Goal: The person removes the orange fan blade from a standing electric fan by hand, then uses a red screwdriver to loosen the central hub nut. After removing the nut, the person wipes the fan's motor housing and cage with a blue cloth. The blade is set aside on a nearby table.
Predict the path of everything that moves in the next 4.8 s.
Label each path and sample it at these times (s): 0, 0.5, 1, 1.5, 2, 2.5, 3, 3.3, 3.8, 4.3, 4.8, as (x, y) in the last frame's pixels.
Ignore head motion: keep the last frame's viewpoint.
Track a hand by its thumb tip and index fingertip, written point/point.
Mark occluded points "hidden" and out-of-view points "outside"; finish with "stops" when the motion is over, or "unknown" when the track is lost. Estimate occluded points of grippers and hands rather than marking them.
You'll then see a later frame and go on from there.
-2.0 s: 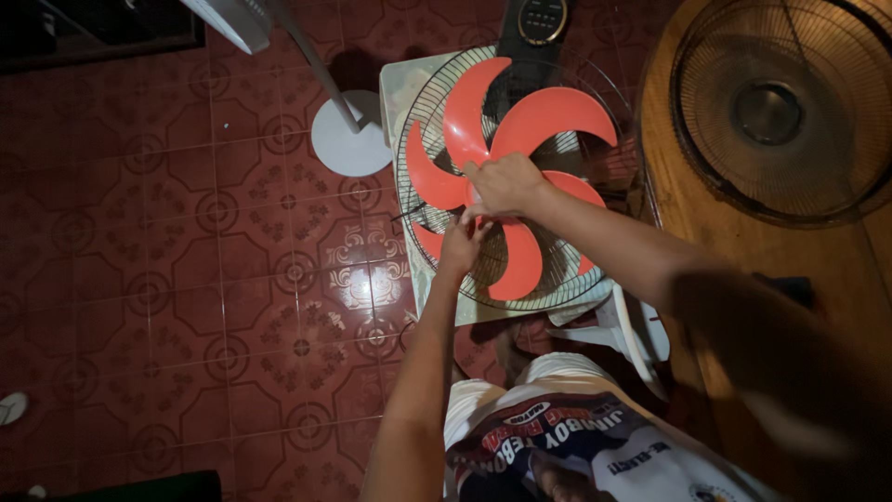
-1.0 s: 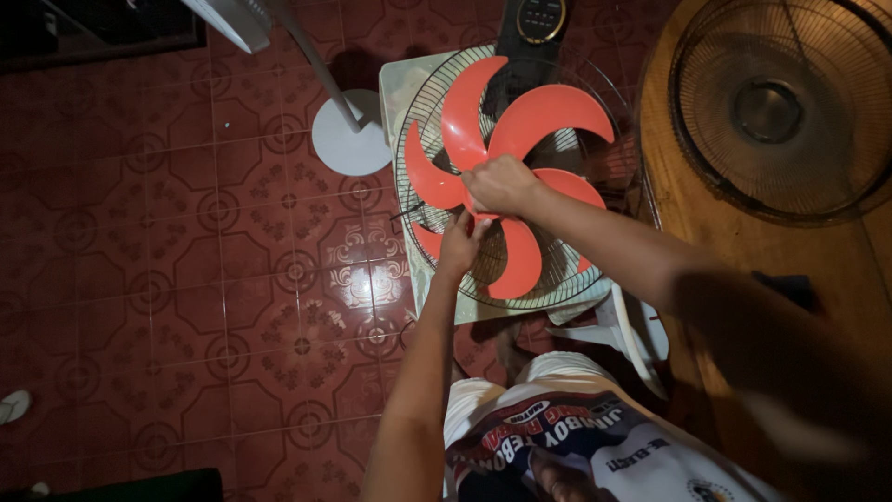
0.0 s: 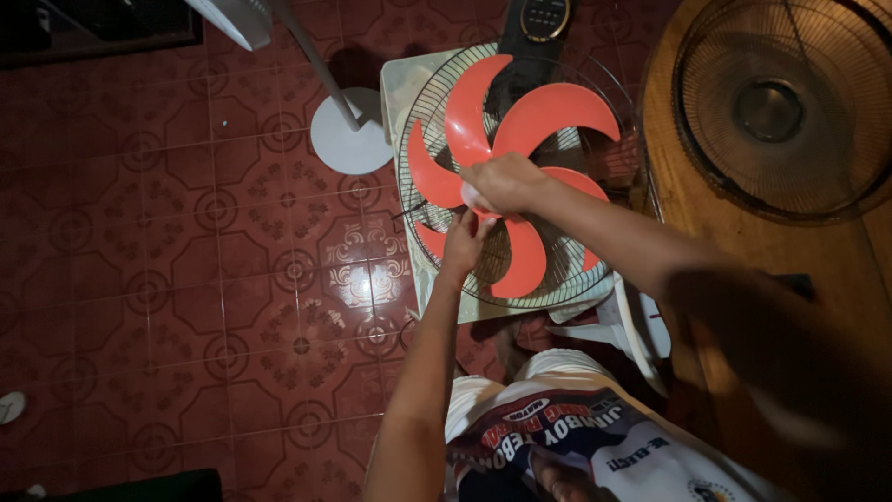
small white hub nut: (474, 194) (534, 185) (532, 186) (533, 185) (631, 148) (763, 161) (751, 162) stops
left hand: (493, 220)/(477, 204) (505, 226)/(491, 202) (503, 219)/(492, 201) (504, 219)/(490, 201) (496, 224)/(491, 210) (495, 228)/(456, 211) (508, 217)/(459, 194) (520, 217)/(465, 186) (525, 213)/(464, 174) stops
right hand: (480, 197)/(477, 183) (534, 192)/(551, 177) (527, 191)/(540, 179) (525, 191)/(542, 178) (625, 159)/(630, 146) (755, 166)/(773, 167) (740, 160)/(754, 173) (752, 121)/(767, 126) (556, 171)/(554, 157) (556, 175)/(555, 176) (548, 187)/(554, 181)

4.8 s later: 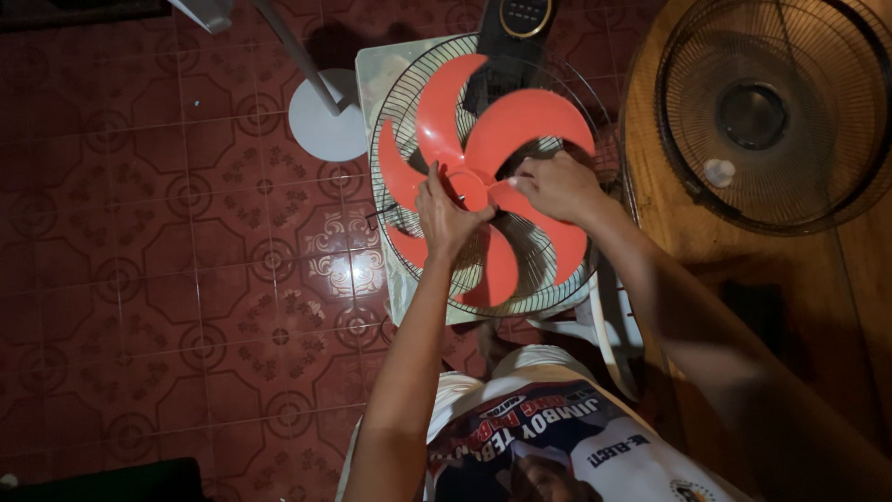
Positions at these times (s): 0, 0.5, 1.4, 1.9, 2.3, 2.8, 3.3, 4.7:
orange fan blade: (467, 191) (461, 191) (460, 189) (455, 188) (455, 186) (454, 191) (453, 191) (449, 182)
left hand: (491, 211)/(433, 161) (485, 213)/(432, 160) (481, 212)/(425, 150) (482, 208)/(416, 156) (479, 200)/(410, 161) (417, 160)/(377, 185) (479, 221)/(414, 159) (471, 204)/(409, 134)
right hand: (515, 182)/(522, 176) (519, 203)/(522, 191) (508, 216)/(512, 197) (587, 107)/(602, 78) (588, 125)/(576, 83) (591, 126)/(572, 82) (587, 122)/(571, 83) (585, 134)/(576, 86)

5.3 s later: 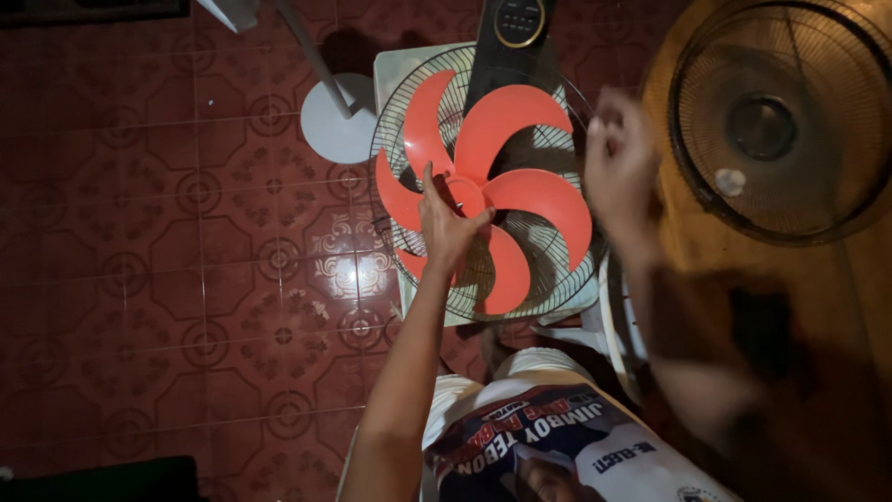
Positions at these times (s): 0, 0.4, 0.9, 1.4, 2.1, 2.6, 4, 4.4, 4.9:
orange fan blade: (466, 199) (471, 203) (483, 200) (484, 201) (480, 199) (480, 199) (461, 194) stops
left hand: (494, 215)/(425, 165) (460, 197)/(424, 185) (478, 203)/(453, 191) (480, 206)/(452, 217) (476, 202)/(462, 192) (474, 201)/(465, 210) (458, 193)/(456, 200) (451, 194)/(455, 189) (452, 194)/(452, 190)
right hand: (595, 127)/(602, 106) (488, 234)/(520, 234) (479, 208)/(513, 223) (485, 206)/(518, 219) (482, 208)/(516, 217) (482, 209)/(515, 216) (465, 203)/(495, 198) (464, 203)/(491, 191) (468, 203)/(489, 192)

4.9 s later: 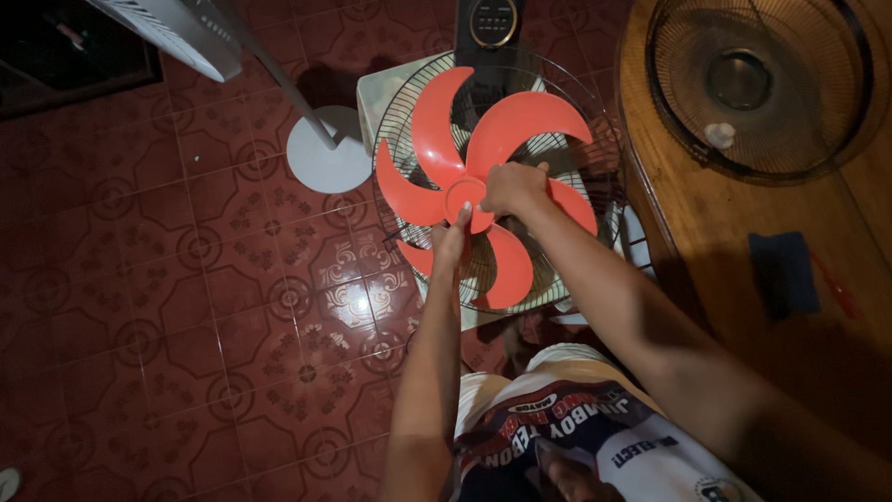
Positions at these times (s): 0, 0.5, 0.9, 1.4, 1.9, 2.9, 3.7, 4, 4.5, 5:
orange fan blade: (471, 204) (471, 205) (470, 205) (473, 206) (476, 207) (463, 209) (455, 210) (438, 211) (512, 155) (842, 81)
black fan body with rear wire cage: (495, 166) (495, 166) (495, 166) (499, 171) (503, 168) (491, 167) (491, 163) (494, 155) (518, 170) (518, 170)
left hand: (466, 204)/(465, 200) (464, 207)/(471, 205) (473, 236)/(446, 234) (486, 235)/(452, 169) (483, 237)/(453, 173) (475, 242)/(443, 178) (467, 240)/(433, 177) (456, 238)/(410, 174) (497, 196)/(451, 118) (686, 158)/(703, 51)
right hand: (484, 210)/(502, 195) (485, 209)/(499, 195) (481, 211)/(497, 192) (497, 176)/(503, 176) (525, 172)/(502, 171) (524, 177)/(499, 175) (528, 189)/(503, 171) (520, 184)/(498, 156) (552, 186)/(519, 180) (720, 175)/(701, 174)

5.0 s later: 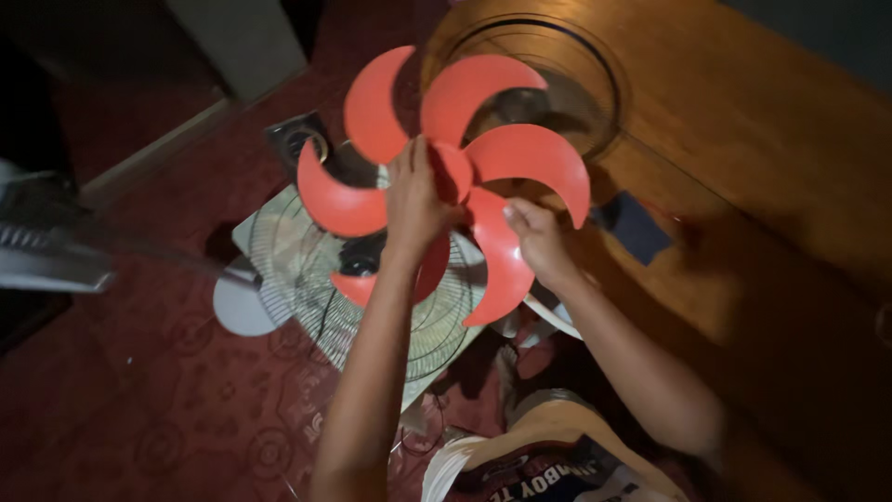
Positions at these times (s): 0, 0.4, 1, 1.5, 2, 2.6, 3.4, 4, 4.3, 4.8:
orange fan blade: (446, 174) (574, 78) (569, 42) (557, 58) (557, 85) stops
red screwdriver: (669, 216) (669, 216) (669, 216) (669, 216) (669, 216) (669, 216) (737, 203) (395, 312) (374, 332) (357, 315)
black fan body with rear wire cage: (357, 248) (357, 248) (357, 248) (357, 248) (357, 248) (357, 248) (357, 248) (357, 248) (357, 248) (380, 266)
left hand: (460, 215)/(419, 136) (525, 204)/(515, 159) (505, 242)/(491, 210) (508, 237)/(495, 207) (446, 280)/(433, 261) (572, 314)/(585, 288) (541, 312)/(541, 287) (398, 341)/(384, 333) (371, 347)/(364, 344) (352, 326)/(345, 324)
right hand: (507, 208)/(497, 211) (600, 139)/(590, 144) (595, 87)/(588, 84) (598, 89)/(586, 92) (650, 164)/(640, 164) (690, 282)/(702, 259) (656, 223)/(644, 212) (387, 323)/(391, 321) (425, 305)/(414, 300) (393, 209)/(362, 176)

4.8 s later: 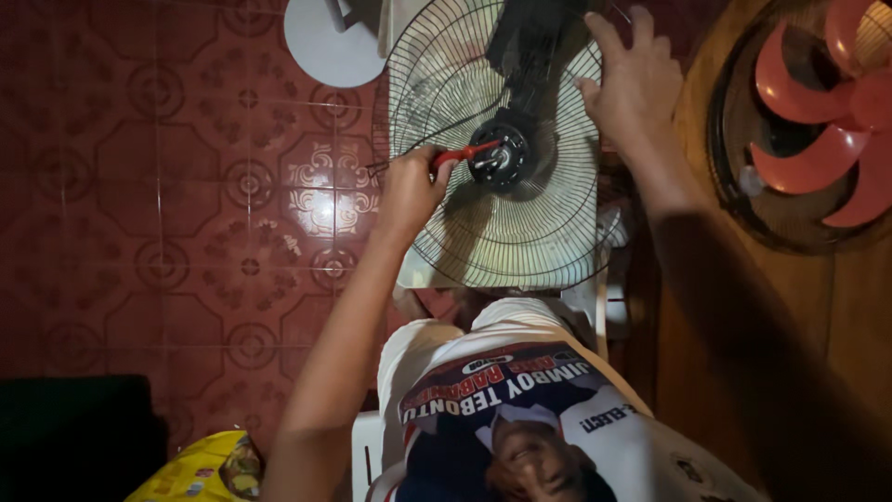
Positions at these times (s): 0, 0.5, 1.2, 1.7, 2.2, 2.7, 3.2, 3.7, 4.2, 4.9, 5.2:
red screwdriver: (466, 152) (467, 148) (468, 148) (469, 147) (470, 146) (472, 147) (485, 143) (494, 146) (493, 144) (503, 143) (508, 143)
left hand: (450, 160)/(443, 151) (456, 157)/(447, 153) (457, 155)/(448, 153) (458, 155)/(450, 150) (459, 155)/(449, 152) (461, 157)/(453, 153) (467, 155)/(464, 150) (488, 147)/(472, 131) (471, 158)/(469, 163) (496, 140)/(487, 131) (490, 146)/(488, 146)
right hand: (578, 84)/(595, 17) (581, 83)/(595, 28) (588, 83)/(595, 27) (588, 84)/(594, 26) (588, 83)/(596, 24) (590, 82)/(595, 19) (588, 81)/(597, 23) (588, 83)/(595, 29) (590, 80)/(596, 33) stops

